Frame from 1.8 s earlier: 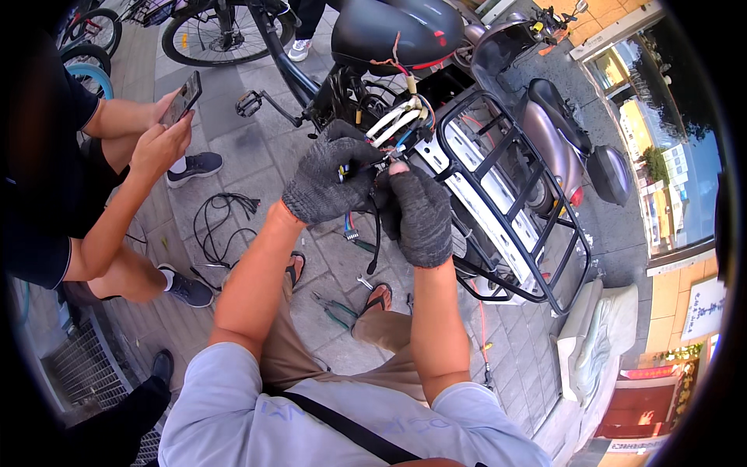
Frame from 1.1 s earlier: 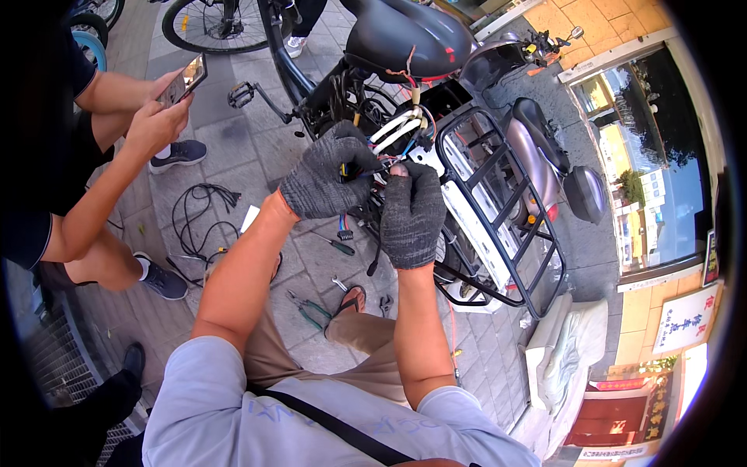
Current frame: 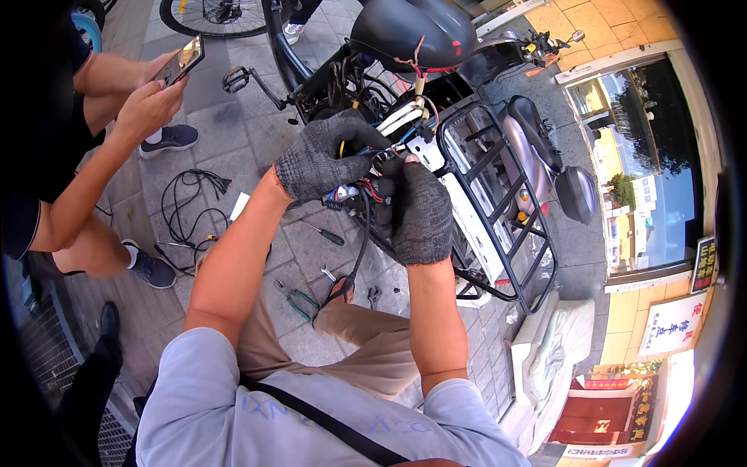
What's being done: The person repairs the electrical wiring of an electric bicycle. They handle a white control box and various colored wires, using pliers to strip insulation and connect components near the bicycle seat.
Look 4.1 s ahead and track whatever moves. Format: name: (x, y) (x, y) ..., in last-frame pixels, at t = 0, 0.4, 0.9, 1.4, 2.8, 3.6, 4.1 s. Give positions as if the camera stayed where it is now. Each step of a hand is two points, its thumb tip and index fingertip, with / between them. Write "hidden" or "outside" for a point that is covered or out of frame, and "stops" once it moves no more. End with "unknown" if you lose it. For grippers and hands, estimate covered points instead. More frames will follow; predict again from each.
bundle of colored wires with white sleeves: (383, 161) (380, 159) (379, 166) (375, 159) (368, 152) stops
left hand: (369, 166)/(378, 145) (367, 167)/(383, 147) (362, 160)/(380, 146) (361, 155)/(373, 141) (367, 133)/(367, 125) stops
right hand: (411, 158)/(388, 168) (397, 155)/(390, 160) (415, 190)/(413, 192) (395, 151)/(385, 154) (386, 140)/(379, 140) (384, 148)/(380, 138) (384, 144)/(383, 145)

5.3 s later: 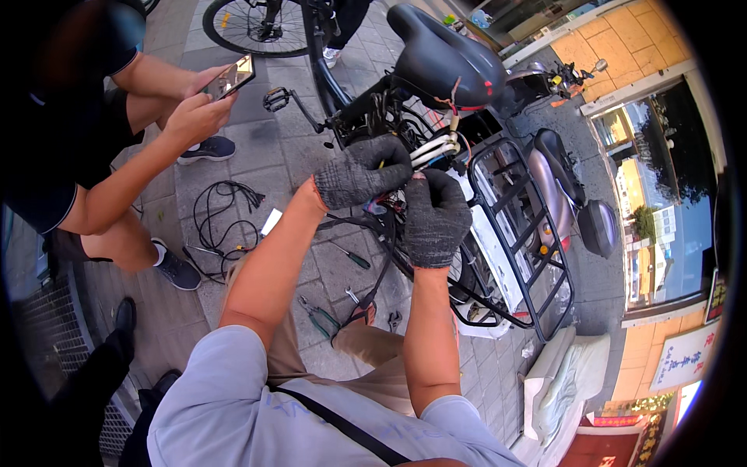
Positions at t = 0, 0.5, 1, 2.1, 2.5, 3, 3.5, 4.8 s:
green-handled pliers: (319, 318) (319, 318) (319, 318) (319, 318) (319, 318) (319, 318) (319, 318) (366, 285)
bundle of colored wires with white sleeves: (403, 183) (412, 184) (423, 181) (414, 185) (413, 182) (411, 185) (405, 222) (401, 177)
left hand: (406, 176)/(405, 172) (415, 190)/(419, 176) (416, 190)/(417, 180) (409, 203)/(408, 183) (401, 181)/(406, 171) (393, 178)/(402, 172) (412, 193)/(415, 179) (393, 173)/(392, 162)
right hand: (419, 176)/(423, 178) (438, 175)/(427, 177) (438, 176)/(432, 178) (429, 188)/(416, 179) (415, 194)/(419, 187) (419, 185)/(423, 178) (384, 251)/(369, 255) (353, 306)/(351, 290)

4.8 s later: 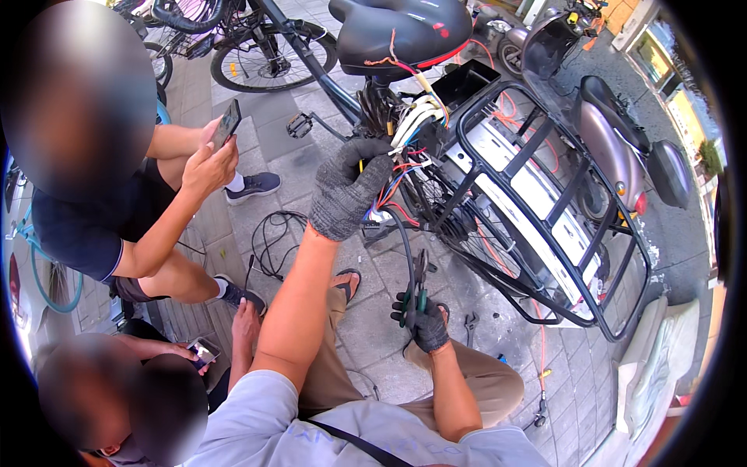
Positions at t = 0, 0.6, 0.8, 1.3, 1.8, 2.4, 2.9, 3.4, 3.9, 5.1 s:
green-handled pliers: (416, 292) (471, 244) (468, 235) (467, 227) (467, 225) (461, 223) (466, 221) (474, 224) (422, 296) (391, 329)
bundle of colored wires with white sleeves: (397, 169) (417, 169) (420, 165) (415, 165) (418, 166) (421, 165) (417, 165) (422, 166) (417, 175) (407, 177)
left hand: (385, 167)/(383, 156) (406, 183)/(406, 168) (407, 188)/(409, 174) (403, 191)/(409, 177) (412, 190)/(412, 177) (407, 192)/(413, 174) (405, 192)/(412, 174) (406, 190)/(413, 176) (412, 190)/(408, 172) (394, 176)/(396, 173)
right hand: (408, 315)/(405, 299) (460, 287)/(467, 252) (457, 275)/(465, 241) (454, 266)/(460, 232) (448, 253)/(448, 237) (436, 246)/(433, 226) (451, 243)/(454, 221) (458, 247)/(459, 227) (414, 321)/(415, 313) (427, 157)/(407, 140)

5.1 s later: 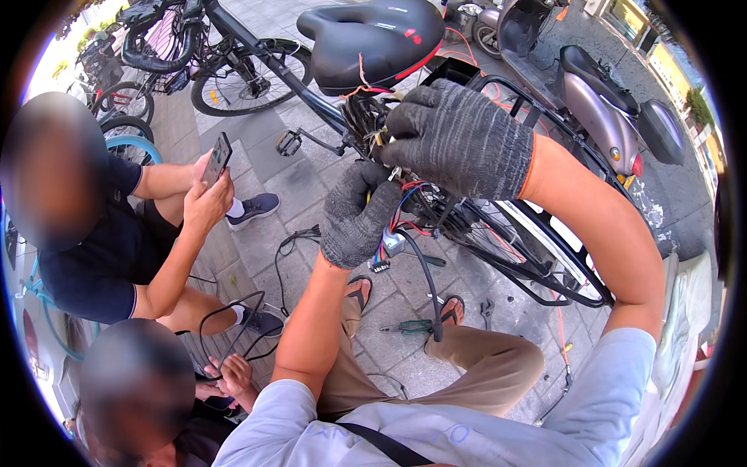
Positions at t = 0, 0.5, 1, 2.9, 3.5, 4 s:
bundle of colored wires with white sleeves: (403, 187) (405, 194) (402, 212) (395, 183) stops
left hand: (390, 187)/(391, 182) (388, 184)/(391, 191) (399, 226)/(395, 223) (393, 192)/(380, 179) (403, 204)/(389, 183) (404, 203)/(386, 194)
right hand: (420, 165)/(398, 151) (429, 169)/(400, 160) (440, 113)/(427, 110) (420, 171)/(394, 157) (418, 188)/(404, 177) (443, 145)/(417, 140)

